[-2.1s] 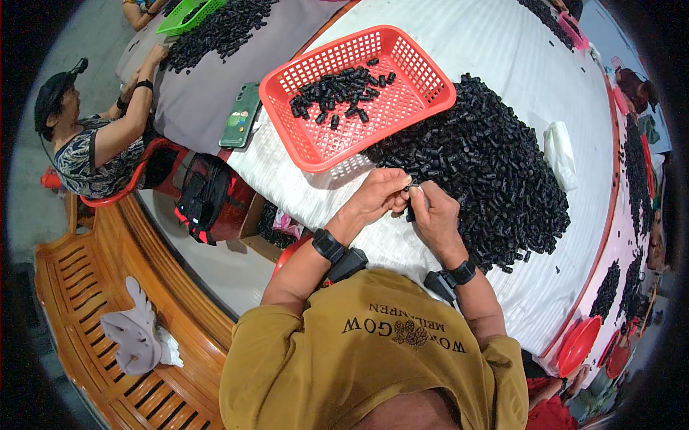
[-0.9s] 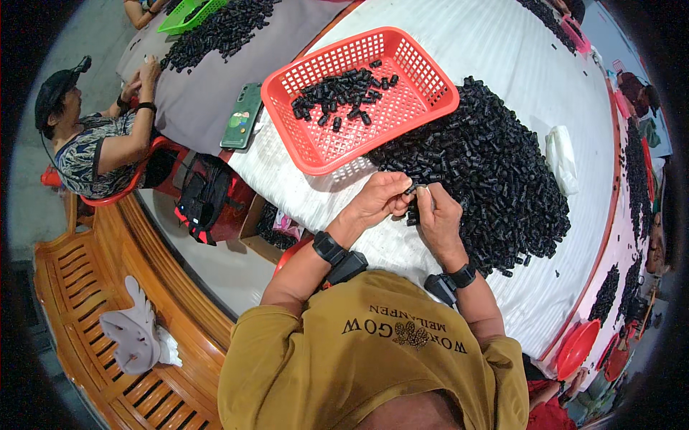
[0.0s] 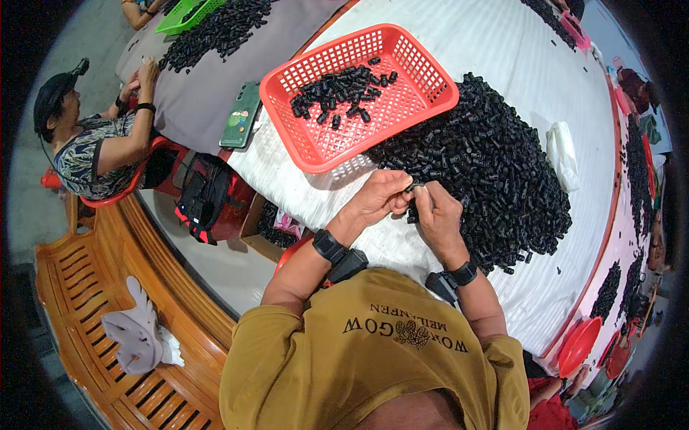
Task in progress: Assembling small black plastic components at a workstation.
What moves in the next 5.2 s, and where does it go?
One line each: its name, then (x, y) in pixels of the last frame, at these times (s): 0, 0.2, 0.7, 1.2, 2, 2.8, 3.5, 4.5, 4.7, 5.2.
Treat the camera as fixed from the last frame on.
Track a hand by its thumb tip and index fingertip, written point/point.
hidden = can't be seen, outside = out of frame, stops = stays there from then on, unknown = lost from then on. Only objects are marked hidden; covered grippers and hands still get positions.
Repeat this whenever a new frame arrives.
small white trimming tool: (424, 189) (428, 188) (424, 189) (424, 189) (425, 187) (423, 189) (440, 185) (437, 183) (433, 193) (435, 191)
left hand: (406, 175)/(407, 190) (408, 176)/(408, 189) (407, 176)/(406, 189) (406, 176)/(408, 190) (406, 174)/(407, 189) (406, 175)/(406, 189) (354, 128)/(355, 122) (406, 181)/(410, 182) (408, 179)/(412, 184) (410, 184)/(414, 188)
right hand: (420, 190)/(425, 197) (422, 189)/(426, 196) (419, 189)/(426, 198) (419, 189)/(425, 198) (420, 188)/(425, 196) (418, 190)/(425, 197) (433, 188)/(428, 191) (435, 184)/(428, 191) (420, 190)/(423, 191) (419, 188)/(428, 193)

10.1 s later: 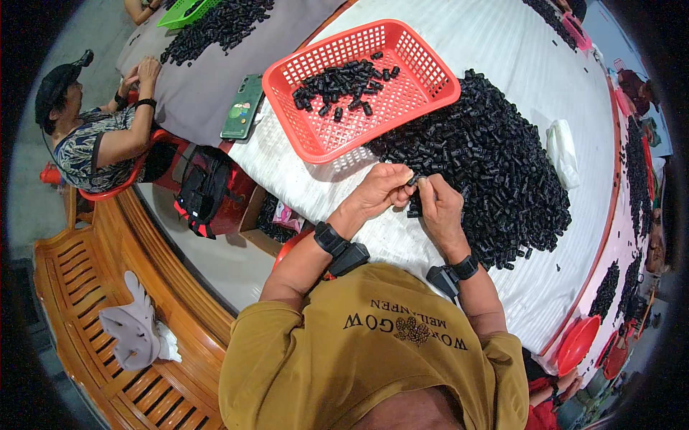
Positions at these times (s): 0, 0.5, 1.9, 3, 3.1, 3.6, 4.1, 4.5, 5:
left hand: (408, 168)/(412, 181) (406, 169)/(409, 182) (410, 173)/(412, 185) (409, 170)/(411, 182) (410, 171)/(410, 182) (409, 171)/(410, 182) (371, 117)/(372, 118) (399, 172)/(399, 162) (405, 174)/(408, 174)

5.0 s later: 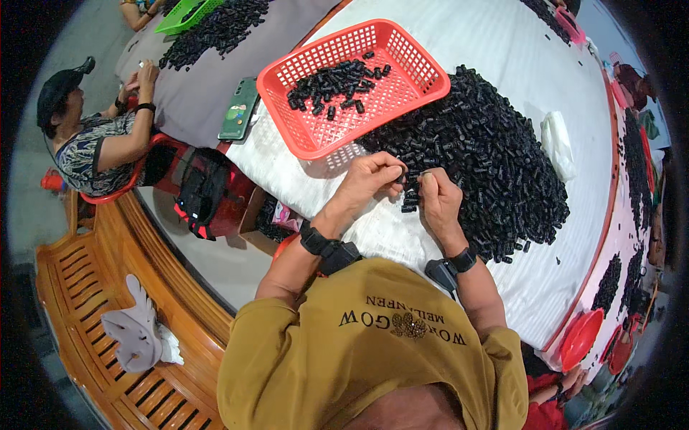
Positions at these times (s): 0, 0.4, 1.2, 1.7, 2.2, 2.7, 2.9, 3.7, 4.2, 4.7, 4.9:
small white trimming tool: (425, 173) (424, 180) (421, 173) (418, 173) (419, 173) (416, 178) (419, 174) (424, 182) (428, 185) (431, 188) (433, 185)
right hand: (424, 175)/(423, 182) (414, 178)/(417, 180) (421, 175)/(422, 182) (417, 176)/(422, 184) (417, 177)/(422, 185) (415, 178)/(421, 187) (417, 176)/(422, 186) (412, 178)/(421, 182) (409, 184)/(420, 179) (413, 184)/(422, 178) (416, 181)/(424, 177)

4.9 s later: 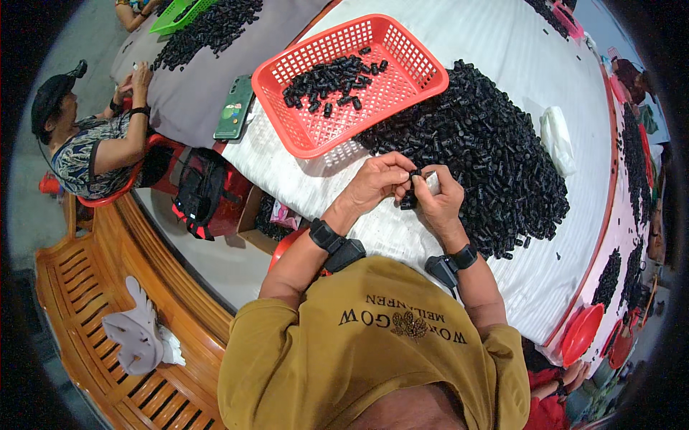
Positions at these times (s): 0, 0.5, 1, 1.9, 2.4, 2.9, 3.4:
small white trimming tool: (433, 183) (427, 178) (420, 170) stops

